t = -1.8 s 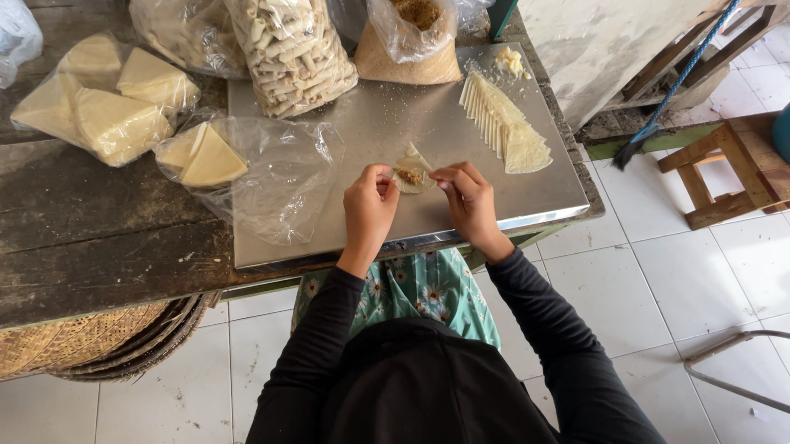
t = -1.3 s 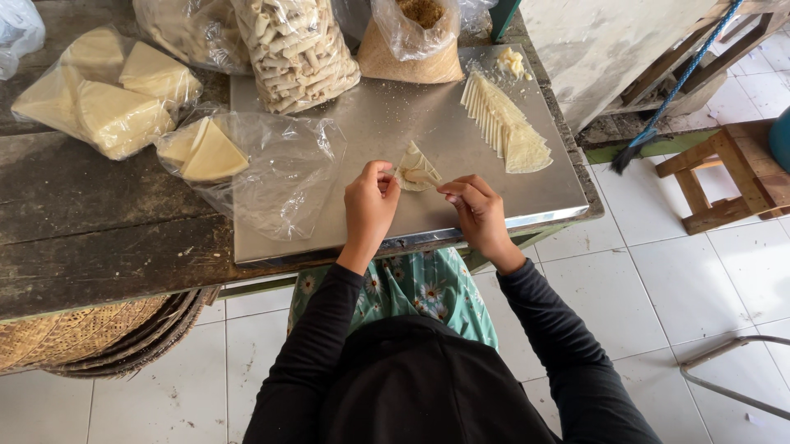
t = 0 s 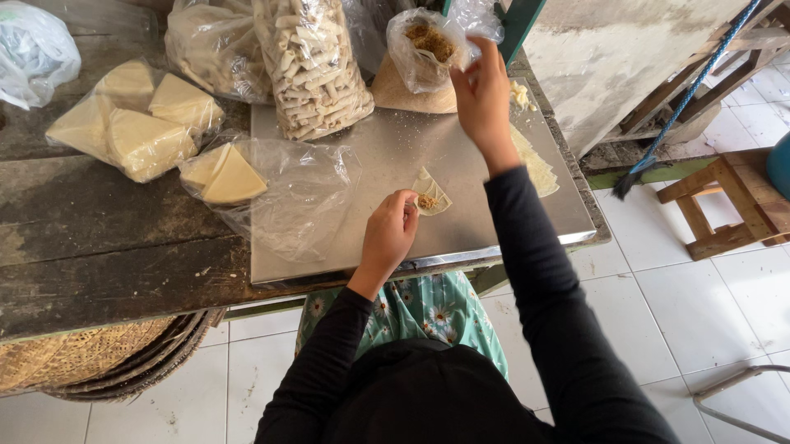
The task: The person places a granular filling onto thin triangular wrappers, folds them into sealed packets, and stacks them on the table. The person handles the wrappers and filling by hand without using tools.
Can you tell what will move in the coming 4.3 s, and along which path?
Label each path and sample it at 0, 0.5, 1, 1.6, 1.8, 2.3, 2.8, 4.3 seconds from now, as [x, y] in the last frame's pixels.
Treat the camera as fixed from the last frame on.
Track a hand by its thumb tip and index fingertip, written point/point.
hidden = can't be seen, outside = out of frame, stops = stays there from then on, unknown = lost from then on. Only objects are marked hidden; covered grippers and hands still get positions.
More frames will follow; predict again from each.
left hand: [418, 209]/[414, 195] [422, 210]/[425, 200] [423, 213]/[424, 201] [423, 215]/[424, 201] [423, 216]/[423, 202] [423, 196]/[419, 198] [422, 194]/[414, 183] [420, 185]/[415, 186]
right hand: [456, 69]/[470, 39] [448, 205]/[455, 200] [450, 202]/[456, 200] [437, 205]/[438, 191] [435, 206]/[433, 195] [434, 214]/[432, 201] [426, 194]/[434, 189] [427, 186]/[433, 182]

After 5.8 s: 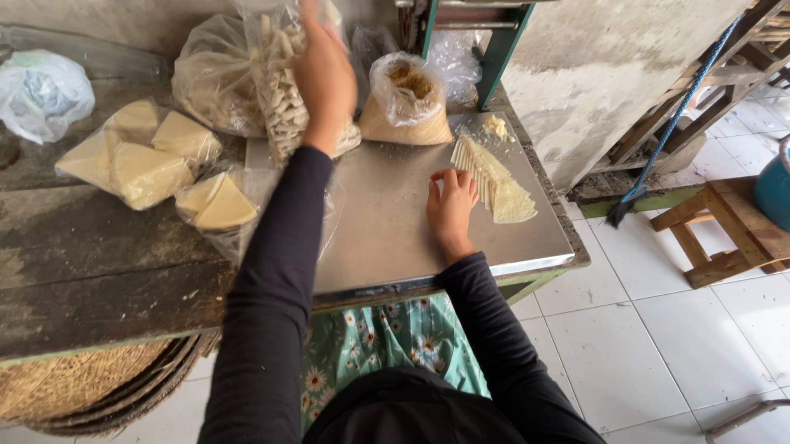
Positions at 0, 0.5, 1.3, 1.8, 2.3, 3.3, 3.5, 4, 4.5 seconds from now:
thin triangular wrapper: hidden hidden hidden hidden hidden [513, 201] [515, 196] [517, 194] [452, 182]
tall clear bag of rolled snacks: [284, 96] [302, 95] [305, 100] [301, 86] stops
left hand: [327, 38]/[315, 23] outside outside/[247, 2] outside [367, 146]/[344, 89] [477, 227]/[487, 224] [496, 218]/[499, 218] [500, 217]/[505, 210] [452, 237]/[439, 216]
right hand: [432, 186]/[435, 179] [430, 185]/[434, 178] [424, 187]/[427, 180] [425, 186]/[428, 177] [434, 183]/[438, 174] [516, 210]/[514, 207] [513, 215]/[513, 208] [525, 180]/[525, 178] [455, 172]/[451, 166]

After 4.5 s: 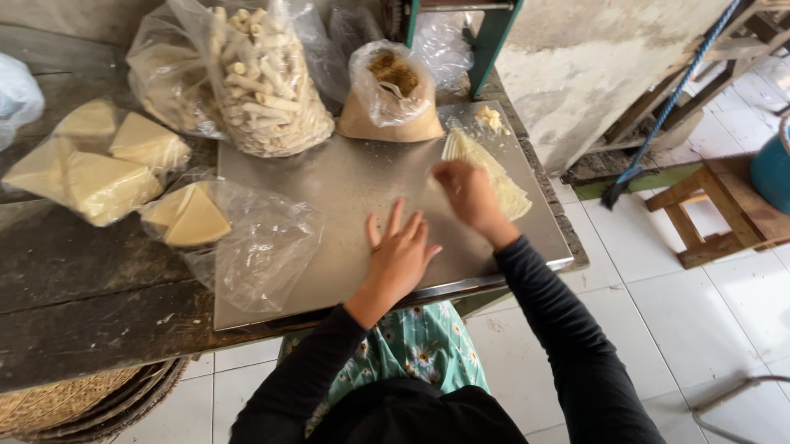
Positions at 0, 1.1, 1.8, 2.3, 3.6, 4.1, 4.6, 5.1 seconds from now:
small plastic spoon: [393, 89] [393, 83] [404, 84] [408, 69] [429, 209] [419, 223] [428, 226] [444, 134]
thin triangular wrapper: [438, 185] [414, 216] stops
left hand: [439, 245]/[425, 223] [402, 217]/[392, 215] [395, 213]/[391, 214] [395, 215]/[390, 210] [394, 218]/[388, 207] [393, 217]/[387, 205] [393, 218]/[388, 207] [398, 213]/[390, 206]
right hand: [442, 174]/[438, 168] [401, 62]/[400, 60] [419, 54]/[415, 58] [437, 56]/[426, 57] [463, 201]/[452, 202] [441, 235]/[434, 228] [453, 250]/[444, 241] [476, 149]/[467, 142]

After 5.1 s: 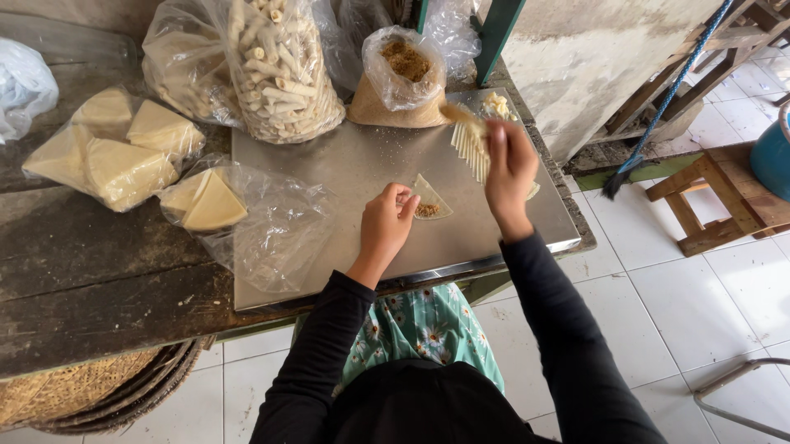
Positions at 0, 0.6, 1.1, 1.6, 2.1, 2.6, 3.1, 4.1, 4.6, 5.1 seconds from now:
small plastic spoon: [463, 117] [411, 73] stops
left hand: [415, 198]/[407, 192] [417, 209]/[417, 200] [422, 214]/[422, 209] [422, 214]/[420, 210] [420, 213]/[420, 212] [414, 218]/[417, 210] [415, 209]/[415, 208] [418, 203]/[416, 200] [414, 208]/[415, 206] [419, 197]/[415, 196]
right hand: [495, 132]/[485, 126] [449, 182]/[455, 171] [448, 210]/[457, 206] [435, 214]/[438, 202] [431, 215]/[428, 204] [430, 218]/[423, 209] [425, 221]/[422, 208] [429, 205]/[428, 196] [428, 210]/[431, 206] [426, 195]/[430, 192]

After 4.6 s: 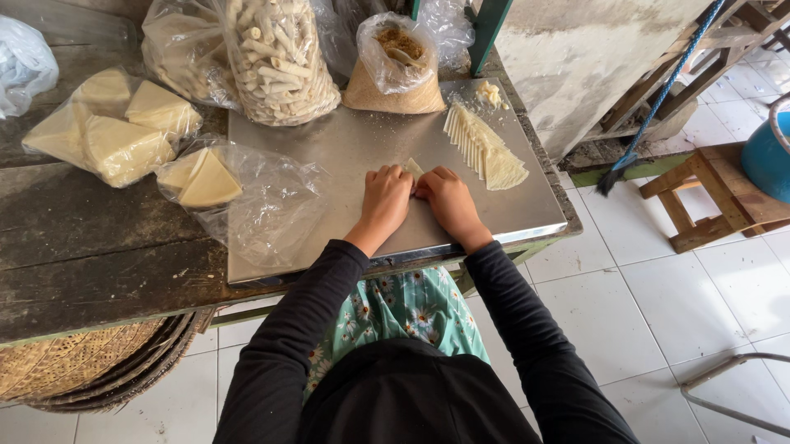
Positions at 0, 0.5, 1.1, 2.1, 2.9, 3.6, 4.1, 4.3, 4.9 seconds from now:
thin triangular wrapper: [415, 175] [410, 175] [412, 174] [411, 176] [414, 166] [385, 85] hidden hidden hidden
left hand: [406, 190]/[407, 188] [411, 179]/[407, 178] [411, 173]/[403, 174] [401, 173]/[402, 174] [404, 161]/[392, 154] [383, 88]/[368, 89] [346, 9]/[353, 3] [461, 132]/[473, 135] [488, 174]/[488, 171]
right hand: [419, 191]/[422, 187] [418, 178]/[422, 175] [417, 176]/[423, 173] [416, 177]/[421, 172] [415, 161]/[423, 152] [546, 186]/[552, 183] [587, 254]/[589, 265] [562, 202]/[564, 188] [505, 178]/[504, 172]

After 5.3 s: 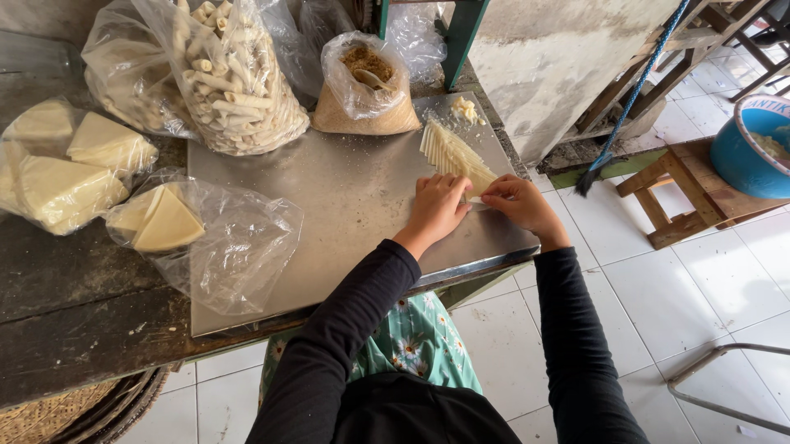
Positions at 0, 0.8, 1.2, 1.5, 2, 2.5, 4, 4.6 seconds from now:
small plastic spoon: [372, 79] [372, 79] [372, 79] [365, 80] [376, 72] [378, 56] [405, 211] [355, 71]
thin triangular wrapper: [483, 187] [415, 176] [386, 205] stops
left hand: [468, 204]/[468, 189] [419, 225]/[397, 191] [354, 211]/[338, 195] [376, 214]/[355, 210] [372, 210]/[364, 202] [368, 210]/[363, 204] [364, 211]/[359, 201] [368, 212]/[369, 203]
right hand: [486, 198]/[485, 197] [419, 168]/[417, 165] [386, 169]/[392, 151] [377, 89]/[384, 69] [386, 40]/[384, 46] [419, 38]/[407, 44] [436, 226]/[429, 219] [387, 89]/[387, 68]

